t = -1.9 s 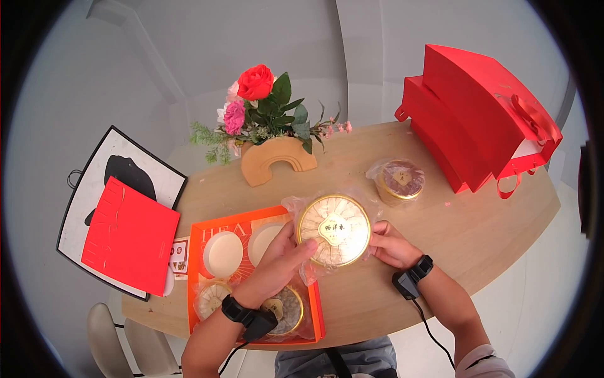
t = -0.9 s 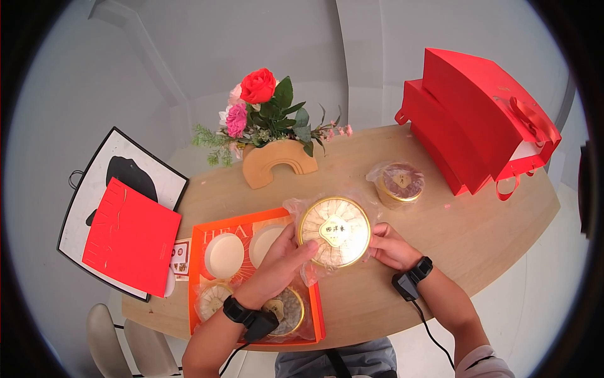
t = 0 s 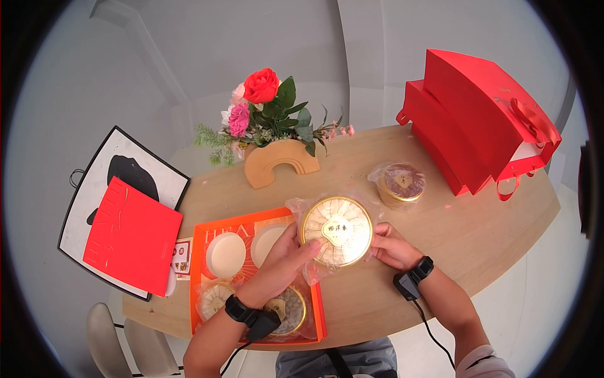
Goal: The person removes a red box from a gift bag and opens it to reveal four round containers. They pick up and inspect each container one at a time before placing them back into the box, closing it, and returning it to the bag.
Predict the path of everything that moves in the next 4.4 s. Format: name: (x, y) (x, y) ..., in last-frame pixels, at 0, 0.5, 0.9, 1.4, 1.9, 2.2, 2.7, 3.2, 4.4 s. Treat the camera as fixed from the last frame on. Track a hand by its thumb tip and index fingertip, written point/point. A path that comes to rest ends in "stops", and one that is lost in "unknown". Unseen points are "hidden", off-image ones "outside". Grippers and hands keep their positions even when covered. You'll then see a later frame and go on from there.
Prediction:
round gold-rimmed container of pale slices: (337, 232) (337, 231) (337, 231) (337, 231) (336, 231) (336, 231) (339, 234) (369, 213) (401, 174)

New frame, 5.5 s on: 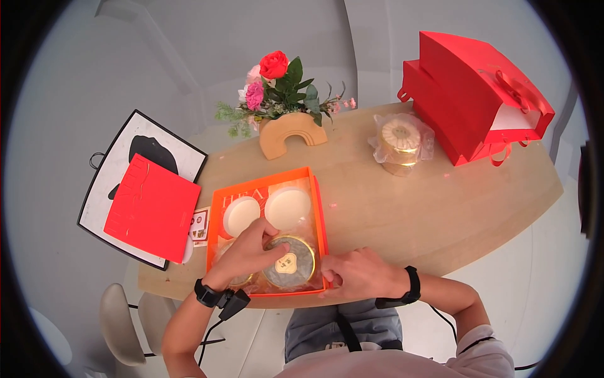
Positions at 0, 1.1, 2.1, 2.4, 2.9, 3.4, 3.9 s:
round gold-rimmed container of dark pellets: (288, 262) (359, 198) stops
left hand: (287, 248)/(274, 237) (359, 178)/(351, 168) (343, 188)/(336, 165) stops
right hand: (325, 294)/(336, 275) (382, 204)/(360, 185) stops

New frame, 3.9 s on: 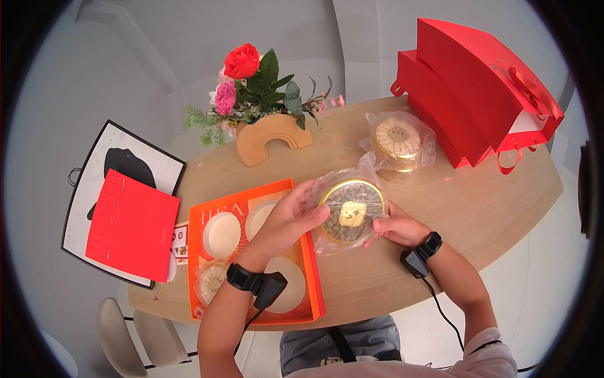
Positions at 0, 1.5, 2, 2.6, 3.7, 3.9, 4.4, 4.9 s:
round gold-rimmed container of dark pellets: (352, 212) (349, 210) (357, 198) (357, 196) (332, 182) (339, 187) (349, 198) (347, 198)
left hand: (329, 209)/(322, 179) (323, 204)/(320, 178) (321, 208)/(316, 176) (327, 210)/(311, 174) (310, 184)/(286, 170) (317, 188)/(287, 170) (339, 210)/(294, 168) (343, 243)/(328, 172)
right hand: (373, 224)/(353, 202) (376, 218)/(353, 202) (382, 205)/(358, 194) (378, 216)/(357, 195) (377, 217)/(350, 203) (397, 192)/(350, 201) (365, 223)/(349, 203) (365, 232)/(351, 214)

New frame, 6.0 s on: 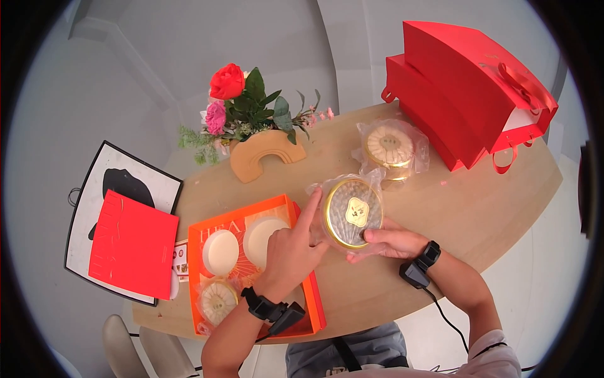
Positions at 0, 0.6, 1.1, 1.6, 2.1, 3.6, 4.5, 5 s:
left hand: (325, 243)/(315, 189) (342, 248)/(316, 192) (335, 224)/(309, 193) (341, 229)/(325, 198) (333, 225)/(331, 201) (338, 226)/(335, 209) stops
right hand: (365, 232)/(344, 221) (362, 236)/(342, 215) (354, 249)/(341, 219) (366, 218)/(354, 210) (384, 208)/(360, 200) (373, 211)/(354, 202) (374, 206)/(352, 206) (373, 203)/(350, 198)

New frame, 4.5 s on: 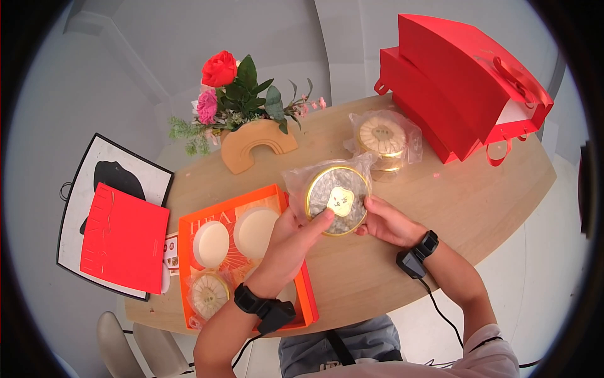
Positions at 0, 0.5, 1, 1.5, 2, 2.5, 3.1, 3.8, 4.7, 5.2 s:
round gold-rimmed container of dark pellets: (338, 200) (340, 199) (341, 199) (343, 198) (343, 199) (343, 199) (343, 200) (339, 203) (325, 187) (318, 182)
left hand: (329, 212)/(327, 194) (333, 213)/(324, 196) (335, 216)/(324, 197) (337, 215)/(331, 200) (334, 214)/(332, 200) (335, 216)/(335, 207) (334, 217)/(334, 204) (329, 217)/(327, 198) (286, 271)/(276, 216) (214, 297)/(200, 262)
right hand: (366, 195)/(344, 196) (366, 192)/(342, 188) (366, 193)/(342, 188) (368, 192)/(344, 186) (369, 194)/(346, 189) (367, 195)/(347, 192) (368, 197)/(348, 198) (362, 209)/(345, 200) (342, 190)/(338, 194) (329, 180)/(331, 183)

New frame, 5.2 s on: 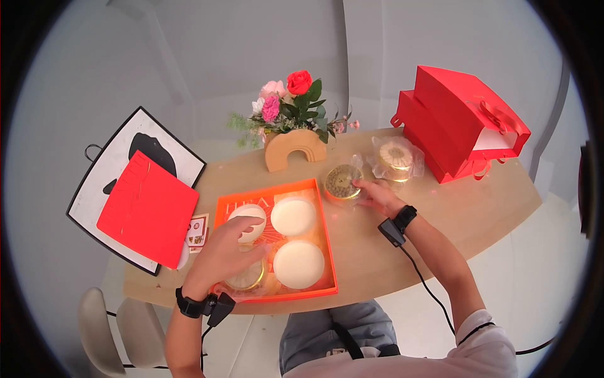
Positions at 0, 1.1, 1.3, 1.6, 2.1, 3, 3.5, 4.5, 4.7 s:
round gold-rimmed container of pale slices: (243, 270) (243, 266) (237, 267) (237, 269) (236, 270) (237, 231) (345, 199) (346, 212) (341, 215)
left hand: (267, 249)/(257, 221) (258, 290)/(246, 244) (254, 290)/(236, 245) (254, 291)/(237, 249) (255, 290)/(242, 252) (248, 237)/(225, 209) (338, 178)/(323, 172) (322, 190)/(319, 198) (317, 183)/(314, 187)
right hand: (355, 181)/(354, 186) (319, 258)/(324, 233) (315, 257)/(318, 233) (314, 256)/(314, 236) (292, 279)/(281, 240) (284, 272)/(271, 219) (359, 193)/(348, 183) (369, 206)/(348, 201) (365, 210)/(347, 202)

